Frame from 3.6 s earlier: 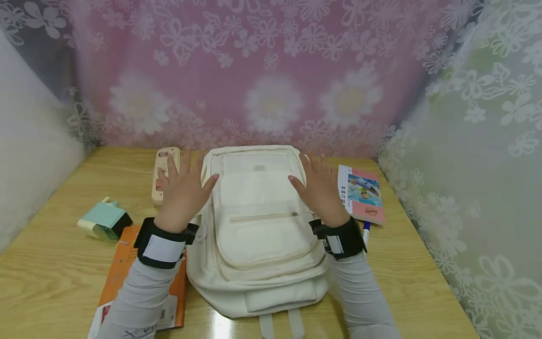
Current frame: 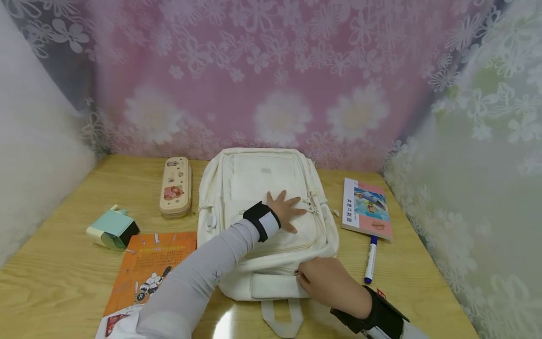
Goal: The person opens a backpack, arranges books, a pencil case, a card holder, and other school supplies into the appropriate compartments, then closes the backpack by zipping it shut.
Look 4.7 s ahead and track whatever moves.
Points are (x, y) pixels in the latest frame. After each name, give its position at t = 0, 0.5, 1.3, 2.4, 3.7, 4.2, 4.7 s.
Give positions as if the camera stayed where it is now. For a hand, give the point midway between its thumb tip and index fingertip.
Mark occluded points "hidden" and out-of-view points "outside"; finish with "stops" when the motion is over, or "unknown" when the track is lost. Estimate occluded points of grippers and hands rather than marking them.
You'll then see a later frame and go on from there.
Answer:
cream backpack: (268, 223) (271, 218) (276, 222) (273, 223) (278, 224) (295, 227) (286, 225)
right hand: (308, 279) (304, 276) (299, 276) (303, 250) (318, 227) (328, 211) (383, 195)

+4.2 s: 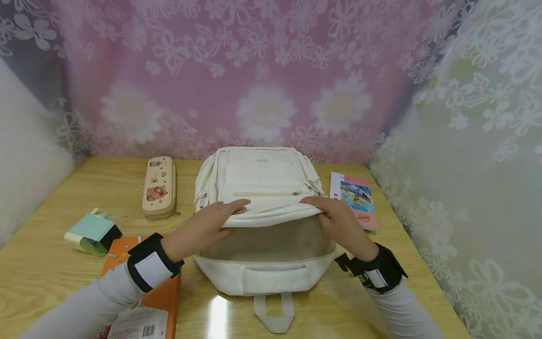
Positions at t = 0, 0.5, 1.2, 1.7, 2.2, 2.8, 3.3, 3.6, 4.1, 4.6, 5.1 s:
cream backpack: (263, 222) (262, 221) (262, 221) (263, 221) (263, 210) (268, 223) (266, 221) (266, 221) (267, 222) (264, 221) (263, 218)
pink and white book: (355, 200) (353, 200) (355, 192) (339, 189) (276, 260) (252, 198) (233, 199) (226, 216) stops
left hand: (247, 219) (240, 215) (240, 216) (245, 196) (238, 159) (246, 161) (243, 168) (241, 167) (240, 177) (212, 192) (175, 255)
right hand: (311, 206) (368, 188) (370, 192) (366, 185) (305, 231) (269, 189) (242, 186) (246, 208) (283, 191) (285, 186) (283, 186)

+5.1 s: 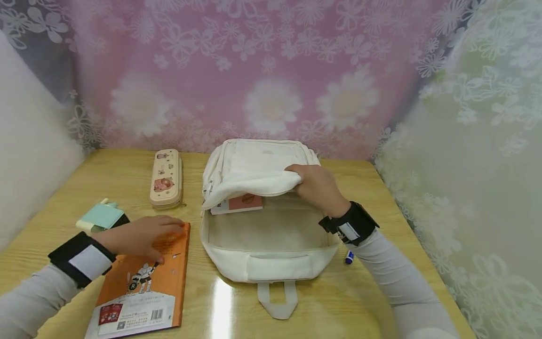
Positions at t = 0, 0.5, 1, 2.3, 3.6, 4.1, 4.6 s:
orange book: (142, 278) (145, 277) (149, 276) (201, 260) hidden hidden (286, 211)
left hand: (181, 245) (183, 258) (178, 251) (179, 231) unknown
right hand: (288, 180) (285, 184) (285, 187) (284, 177) (277, 182) (281, 181) (283, 197)

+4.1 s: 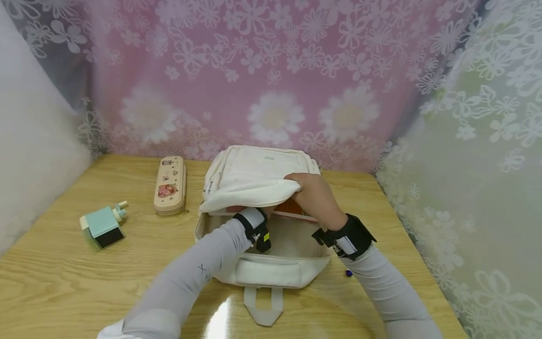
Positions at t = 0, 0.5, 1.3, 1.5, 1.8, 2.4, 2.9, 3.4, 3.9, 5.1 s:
right hand: (286, 188) (288, 204) (280, 221) (264, 202) (249, 208) unknown

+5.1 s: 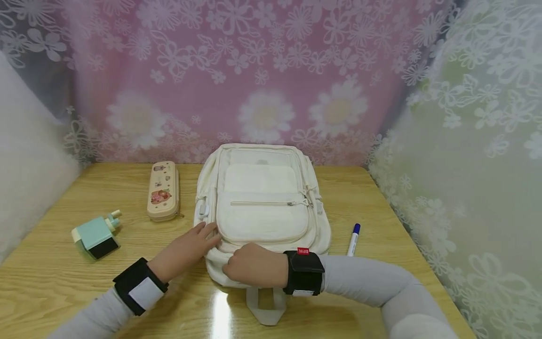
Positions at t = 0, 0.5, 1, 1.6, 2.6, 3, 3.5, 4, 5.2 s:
left hand: (218, 240) (217, 239) (219, 243) (270, 253) (263, 254) (269, 256) (267, 201) (302, 189) (306, 198)
right hand: (242, 271) (262, 273) (322, 263) (322, 268) (331, 201) (325, 197) (311, 202) (317, 202) (300, 269)

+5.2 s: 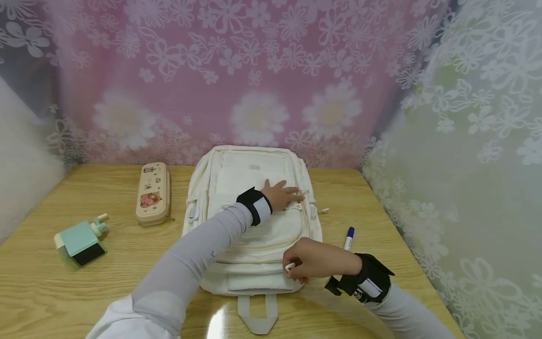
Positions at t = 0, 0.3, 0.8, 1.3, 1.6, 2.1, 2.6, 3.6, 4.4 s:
left hand: (300, 201) (296, 214) (300, 262) (299, 265) (295, 266) (250, 260) (196, 233) (215, 193) (115, 202)
right hand: (292, 276) (298, 261) (304, 252) (300, 249) (292, 253) (296, 241) (295, 237) (299, 239) (297, 192)

